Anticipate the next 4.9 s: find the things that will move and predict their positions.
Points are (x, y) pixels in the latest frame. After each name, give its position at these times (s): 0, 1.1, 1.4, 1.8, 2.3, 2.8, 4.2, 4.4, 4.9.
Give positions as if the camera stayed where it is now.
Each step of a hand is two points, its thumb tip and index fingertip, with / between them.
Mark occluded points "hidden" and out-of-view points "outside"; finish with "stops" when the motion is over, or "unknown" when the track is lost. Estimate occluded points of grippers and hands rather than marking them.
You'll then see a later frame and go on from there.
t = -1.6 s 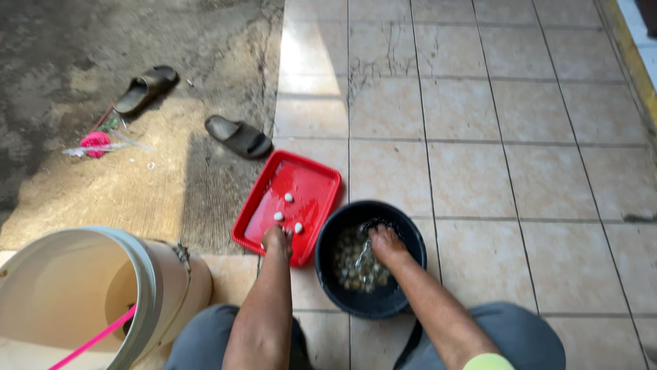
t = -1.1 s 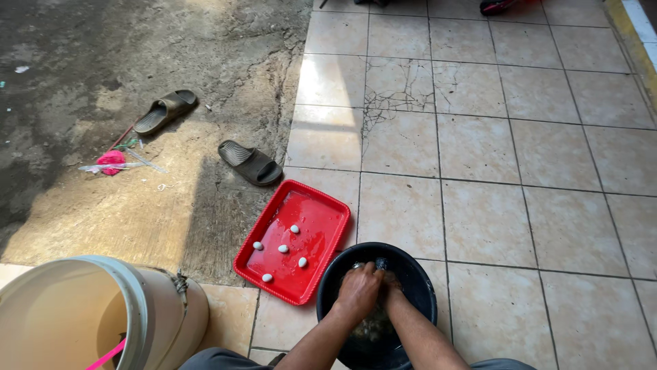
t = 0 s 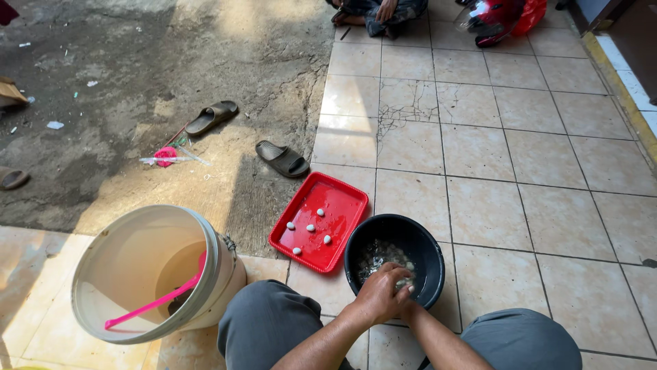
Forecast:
left hand: (410, 288)/(408, 276) (406, 273)/(405, 264) (407, 268)/(408, 260) (389, 245)/(387, 235) (400, 250)/(398, 240) (403, 251)/(404, 240) (398, 252)/(400, 247) (399, 252)/(399, 246) (402, 259)/(401, 248)
right hand: (402, 251)/(389, 239) (366, 244)/(348, 236) (353, 258)/(332, 252) (394, 246)/(390, 242) (408, 244)/(403, 243) (409, 240)/(401, 242) (409, 251)/(401, 247) (407, 256)/(401, 248) (408, 256)/(407, 245)

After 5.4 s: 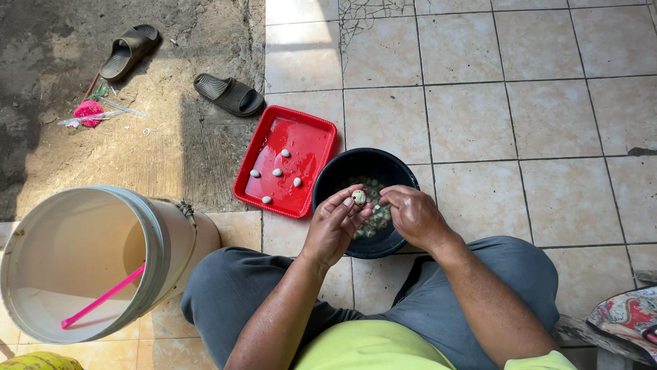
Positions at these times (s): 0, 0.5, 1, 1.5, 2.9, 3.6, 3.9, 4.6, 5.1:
small quail egg: (358, 196) (368, 199) (373, 202) (373, 204) (377, 209) (377, 207) (372, 203) (375, 203) (372, 196)
left hand: (350, 198)/(360, 186) (368, 208)/(367, 192) (371, 209)/(372, 194) (369, 205)/(377, 197) (373, 208)/(382, 202) (374, 210)/(381, 200) (368, 206)/(376, 194) (376, 206)/(379, 195) (367, 199)/(372, 186)
right hand: (393, 201)/(382, 197) (377, 203)/(373, 193) (385, 198)/(385, 189) (379, 204)/(377, 196) (381, 206)/(376, 199) (387, 199)/(383, 192) (401, 193)/(389, 187) (387, 199)/(383, 193) (398, 186)/(392, 183)

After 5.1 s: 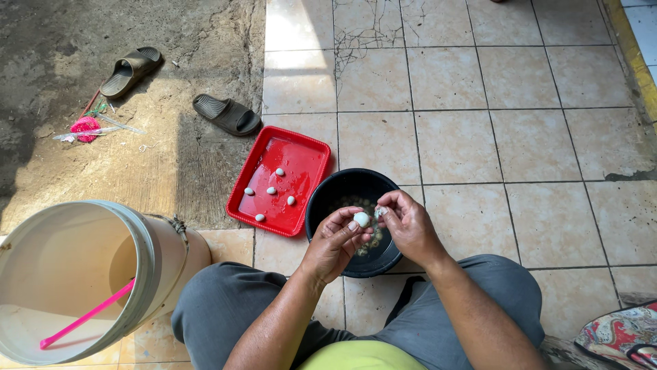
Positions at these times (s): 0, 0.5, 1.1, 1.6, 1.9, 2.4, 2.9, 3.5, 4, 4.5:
left hand: (356, 222)/(361, 210) (357, 220)/(358, 209) (362, 224)/(360, 215) (366, 229)/(359, 219) (367, 229)/(359, 220) (351, 224)/(355, 209) (358, 227)/(357, 208) (361, 233)/(359, 218) stops
right hand: (385, 210)/(380, 207) (368, 219)/(365, 213) (368, 218)/(362, 213) (367, 219)/(363, 210) (368, 218)/(365, 209) (371, 217)/(371, 210) (377, 216)/(372, 210) (362, 224)/(361, 221) (367, 222)/(362, 215) (368, 223)/(368, 214)

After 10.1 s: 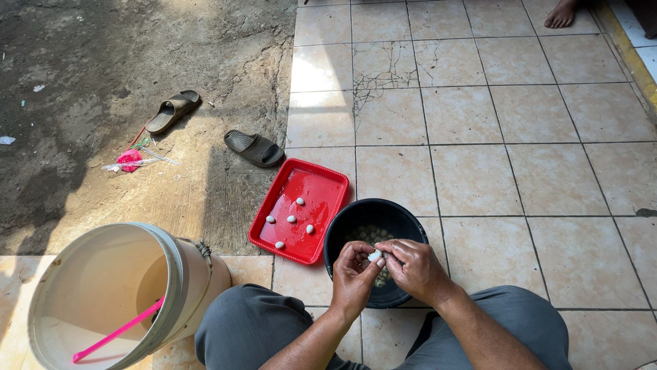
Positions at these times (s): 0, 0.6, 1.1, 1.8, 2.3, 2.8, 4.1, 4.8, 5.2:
small quail egg: (375, 256) (375, 250) (375, 252) (368, 253) (336, 240) (310, 229) (328, 200) stops
left hand: (383, 260)/(373, 251) (370, 252)/(373, 242) (377, 254)/(382, 250) (367, 253)/(377, 240) (324, 225)/(318, 217) (298, 215)/(299, 212) (373, 262)/(373, 252) stops
right hand: (386, 255)/(379, 245) (388, 252)/(386, 244) (395, 245)/(387, 242) (390, 247)/(385, 238) (369, 275)/(366, 269) (389, 244)/(381, 229) (346, 260)/(347, 251) (329, 290)/(321, 269) (335, 264)/(341, 253)

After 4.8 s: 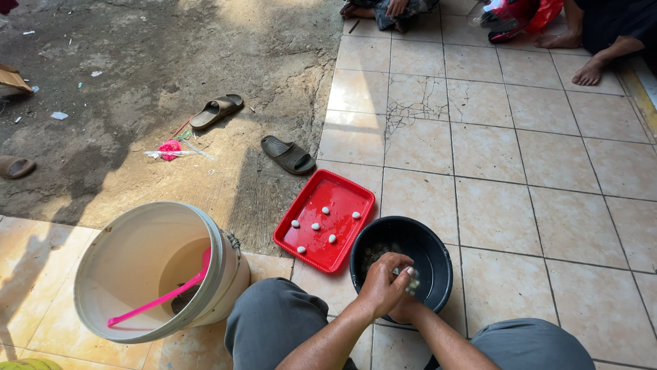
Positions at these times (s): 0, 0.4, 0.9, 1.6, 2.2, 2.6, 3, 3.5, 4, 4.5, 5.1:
speckled quail egg: hidden hidden hidden (397, 255) (411, 259) (413, 257) (414, 259) (415, 258) (415, 259) (415, 261) (416, 265)
left hand: (410, 270)/(410, 264) (412, 269)/(411, 264) (413, 270)/(414, 264) (398, 256)/(397, 245) (413, 260)/(414, 255) (416, 266)/(415, 251) (415, 266)/(416, 253) (416, 265)/(416, 253) (413, 263)/(414, 252) (414, 266)/(414, 256) (418, 268)/(414, 260)
right hand: (364, 295)/(357, 273) (373, 270)/(377, 261) (358, 292)/(358, 259) (396, 249)/(391, 246) (418, 259)/(412, 258) (418, 258)/(410, 252) (421, 258)/(412, 254) (420, 261)/(417, 257) (417, 263)/(412, 256) (422, 261)/(414, 259) (420, 268)/(420, 259)

